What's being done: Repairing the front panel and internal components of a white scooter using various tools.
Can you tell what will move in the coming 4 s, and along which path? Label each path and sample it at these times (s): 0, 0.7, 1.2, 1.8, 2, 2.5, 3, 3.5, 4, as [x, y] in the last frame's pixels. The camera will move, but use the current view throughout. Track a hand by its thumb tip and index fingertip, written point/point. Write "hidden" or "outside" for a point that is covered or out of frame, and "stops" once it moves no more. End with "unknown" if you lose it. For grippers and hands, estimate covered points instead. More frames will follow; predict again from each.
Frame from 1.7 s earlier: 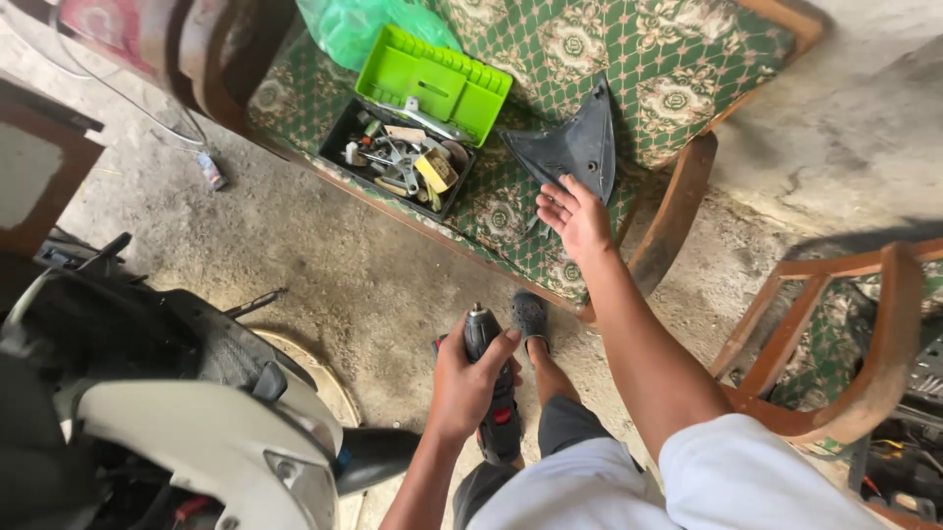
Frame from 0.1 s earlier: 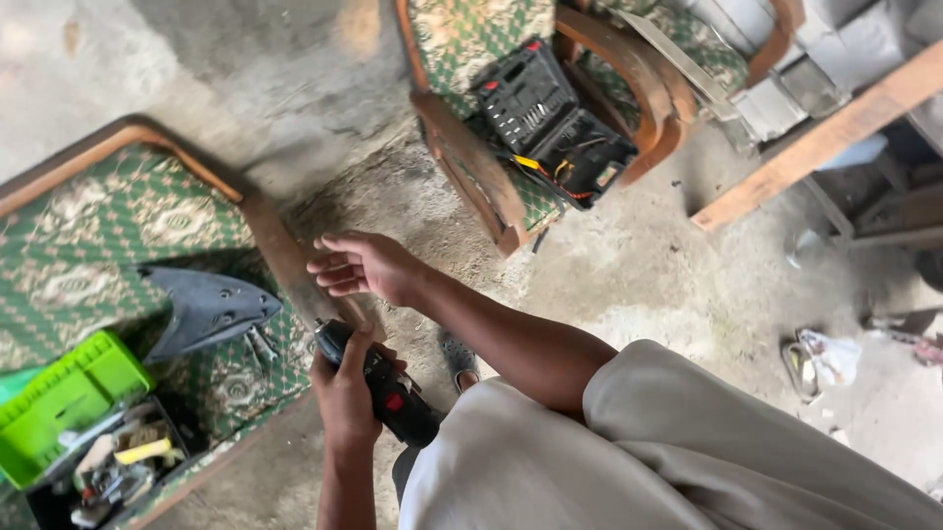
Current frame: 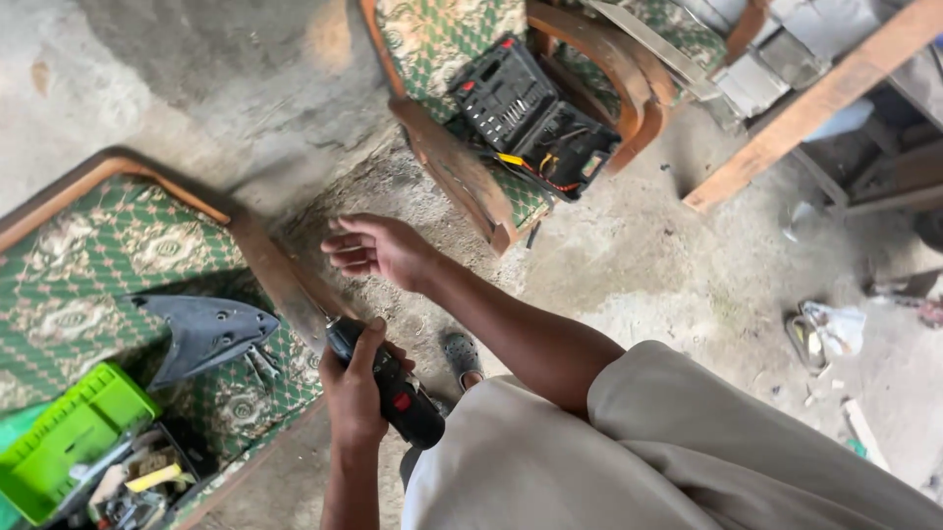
black and red cordless drill: [389, 384] [551, 195] outside outside outside outside outside [707, 12] hidden
metal ring wrench: hidden hidden hidden hidden hidden outside [661, 14] [617, 81] outside
left hand: [377, 324]/[376, 333] [480, 227]/[473, 241] [587, 85]/[580, 100] outside/[571, 20] outside/[553, 11] [579, 9]/[539, 23] [583, 43]/[557, 36] [546, 314]/[530, 313] outside
right hand: [344, 217]/[330, 229] [548, 121]/[538, 125] [583, 112]/[578, 109] [604, 60]/[596, 51] [608, 51]/[602, 49] [645, 3]/[641, 7] [664, 13]/[651, 18] [620, 82]/[602, 87] outside

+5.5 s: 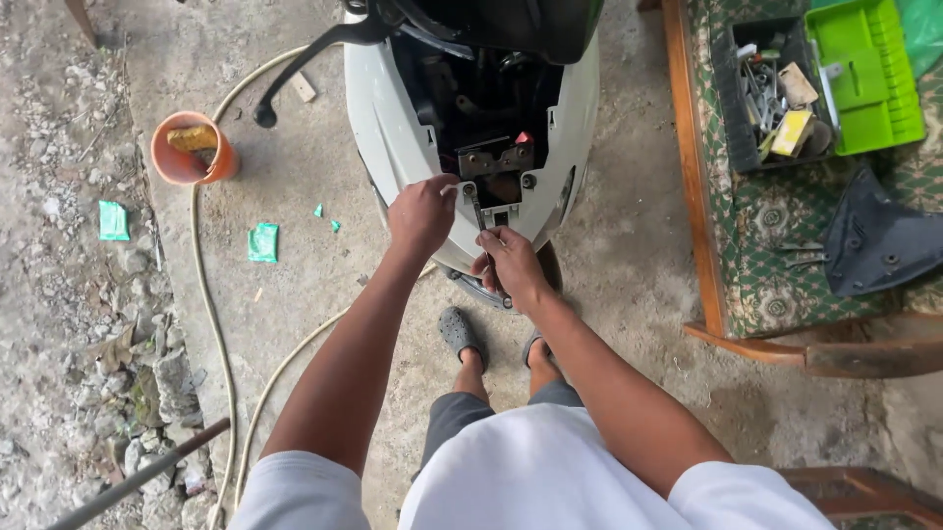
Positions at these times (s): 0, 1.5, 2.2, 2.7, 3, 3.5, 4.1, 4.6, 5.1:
metal ring wrench: [482, 230] [499, 213] [465, 242] [505, 206] [501, 219] [509, 207] [479, 230] [503, 215] [510, 203]
right hand: [484, 235]/[476, 245] [502, 213]/[508, 232] [465, 229]/[457, 251] [505, 207]/[512, 226] [502, 220]/[504, 234] [512, 207]/[517, 212] [481, 233]/[472, 248] [504, 215]/[508, 228] [516, 203]/[516, 222]

